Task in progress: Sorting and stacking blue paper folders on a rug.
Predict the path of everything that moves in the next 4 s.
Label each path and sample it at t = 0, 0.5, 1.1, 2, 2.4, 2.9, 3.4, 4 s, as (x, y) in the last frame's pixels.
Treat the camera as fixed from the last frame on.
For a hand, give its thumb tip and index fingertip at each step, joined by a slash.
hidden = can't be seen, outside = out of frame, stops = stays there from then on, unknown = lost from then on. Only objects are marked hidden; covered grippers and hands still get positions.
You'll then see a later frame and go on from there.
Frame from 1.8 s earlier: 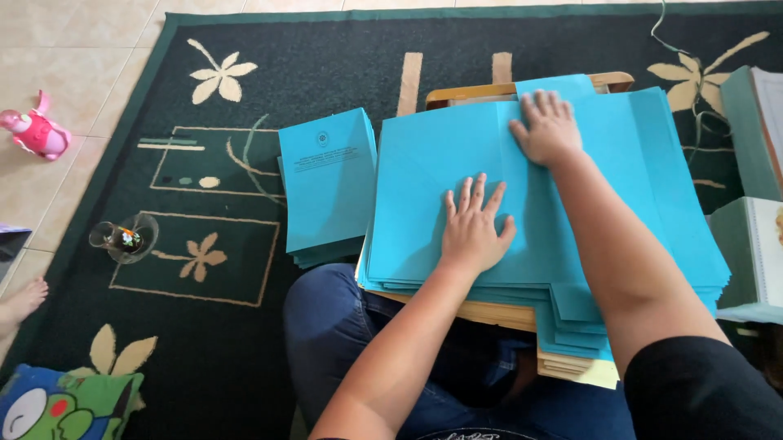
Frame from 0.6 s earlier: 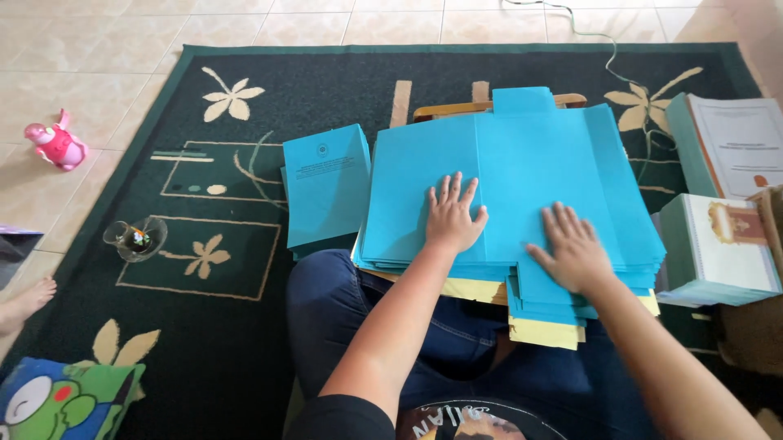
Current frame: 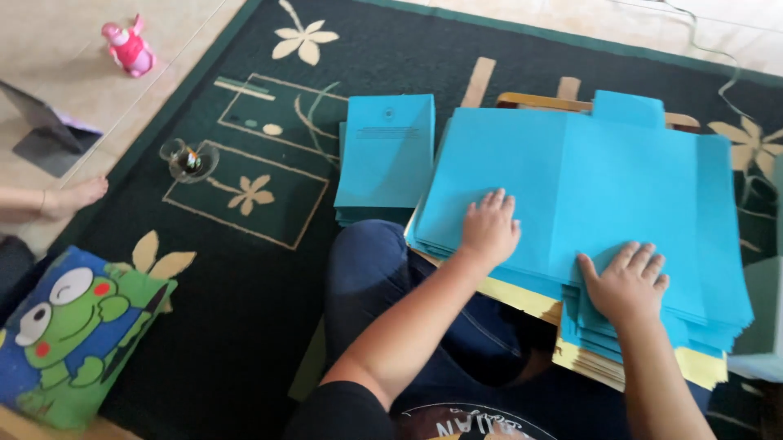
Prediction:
blue paper folder: (385, 150) (387, 151) (381, 149) (541, 90) (634, 212) (624, 209) (620, 207) (617, 206)
left hand: (516, 219)/(510, 202) (355, 187)/(341, 184) (331, 184)/(326, 186) (458, 159)/(450, 148) (550, 246)/(556, 216) (553, 258)/(559, 220) stops
right hand: (581, 255)/(632, 245) (376, 200)/(389, 193) (388, 203)/(413, 178) (590, 182)/(610, 161) (686, 284)/(711, 267) (673, 278)/(705, 273) (673, 273)/(692, 279) (686, 262)/(695, 272)

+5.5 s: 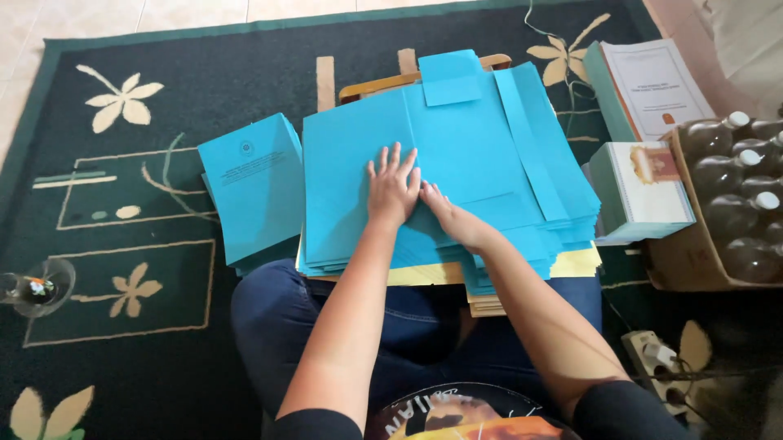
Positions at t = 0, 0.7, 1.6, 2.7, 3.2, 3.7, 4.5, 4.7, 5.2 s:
left hand: (416, 172)/(414, 152) (421, 178)/(415, 153) (421, 176)/(417, 151) (431, 173)/(414, 141) (431, 179)/(416, 147) stops
right hand: (424, 190)/(416, 186) (540, 202)/(535, 170) (493, 151)/(506, 121) (485, 95)/(499, 68) (514, 189)/(521, 139) (483, 246)/(493, 182) (443, 162)/(479, 134) (423, 128)/(464, 106) (415, 99)/(422, 78)

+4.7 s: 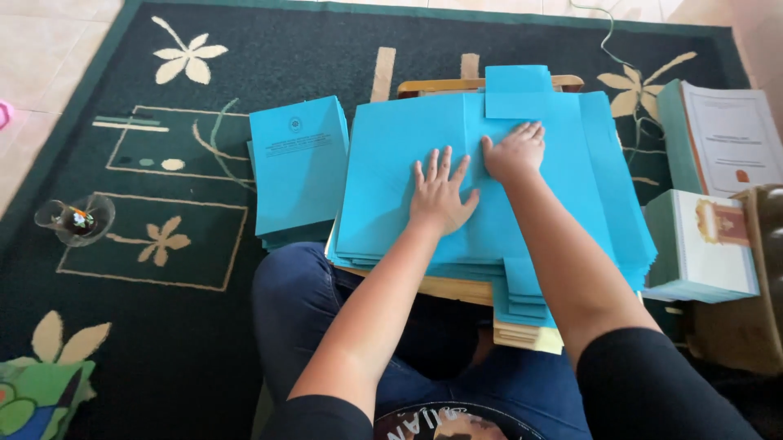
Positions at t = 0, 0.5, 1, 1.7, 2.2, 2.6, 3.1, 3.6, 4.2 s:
left hand: (477, 193)/(467, 160) (474, 194)/(466, 159) (471, 192)/(460, 158) (476, 222)/(467, 191) (487, 168)/(476, 142) (483, 134)/(473, 110) (467, 225)/(462, 193) (479, 180)/(473, 153) (484, 186)/(474, 154)
right hand: (480, 140)/(526, 126) (478, 110)/(489, 89) (506, 106)/(533, 88) (551, 198)/(589, 178) (553, 201)/(590, 179) (556, 200)/(592, 176) (552, 201)/(584, 176) (556, 202)/(586, 178) (554, 195)/(585, 173)

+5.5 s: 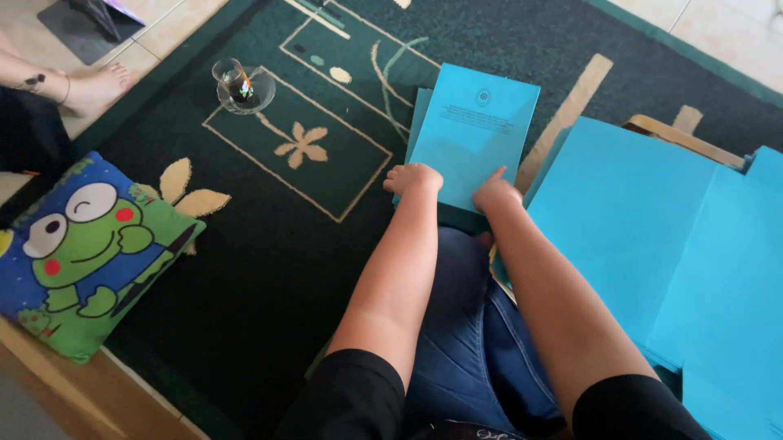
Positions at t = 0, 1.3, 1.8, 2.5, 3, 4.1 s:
blue paper folder: (471, 138) outside outside (758, 297) (761, 295) (697, 266)
left hand: (422, 177)/(411, 175) (683, 271)/(685, 255) (682, 326)/(688, 276) (673, 329)/(684, 276) (665, 328)/(676, 276) (571, 181)/(598, 173)
right hand: (471, 202)/(508, 169) outside outside outside outside (649, 328)/(666, 293)

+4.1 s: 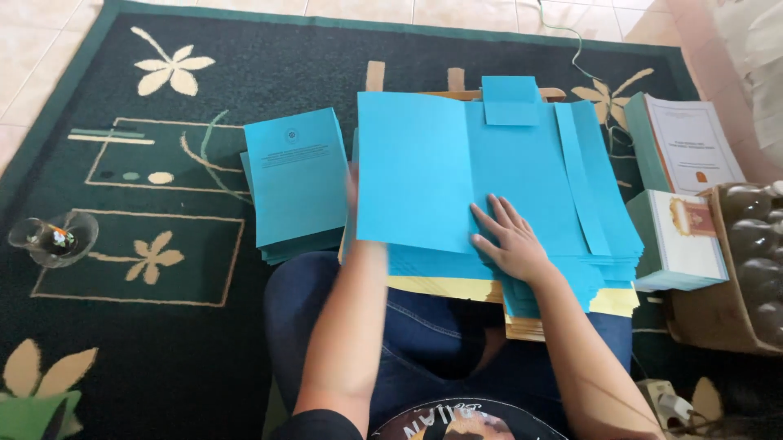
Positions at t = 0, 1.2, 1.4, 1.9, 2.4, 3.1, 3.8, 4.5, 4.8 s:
left hand: (356, 166)/(375, 150) (473, 187)/(468, 162) (474, 188)/(469, 162) (477, 191)/(471, 163) (485, 189)/(476, 159) (480, 195)/(473, 166) stops
right hand: (472, 238)/(471, 207) (515, 214)/(532, 195) (528, 215)/(548, 198) (555, 202)/(571, 181) (547, 121)/(561, 104) (553, 210)/(571, 180) (558, 237)/(559, 227) (517, 262)/(531, 235) (526, 236)/(557, 215)

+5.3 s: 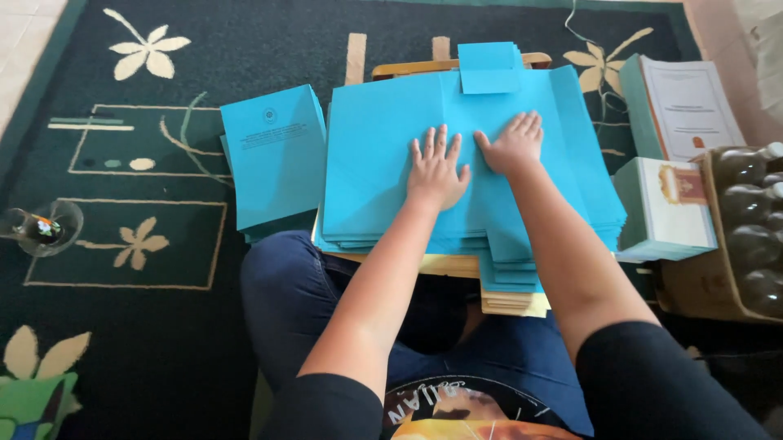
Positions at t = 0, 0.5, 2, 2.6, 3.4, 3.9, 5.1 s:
blue paper folder: (273, 155) (273, 155) (273, 155) (273, 155) (275, 152) (271, 148) (516, 147)
left hand: (466, 171)/(458, 140) (464, 165)/(454, 133) (454, 169)/(434, 140) (358, 162)/(326, 154) (247, 202)/(240, 205) (232, 180)/(222, 178) (460, 201)/(454, 166)
right hand: (475, 135)/(524, 117) (468, 82)/(509, 60) (475, 211)/(499, 176) (445, 200)/(457, 169) (293, 206)/(311, 185) (291, 192)/(317, 174) (585, 193)/(590, 178)

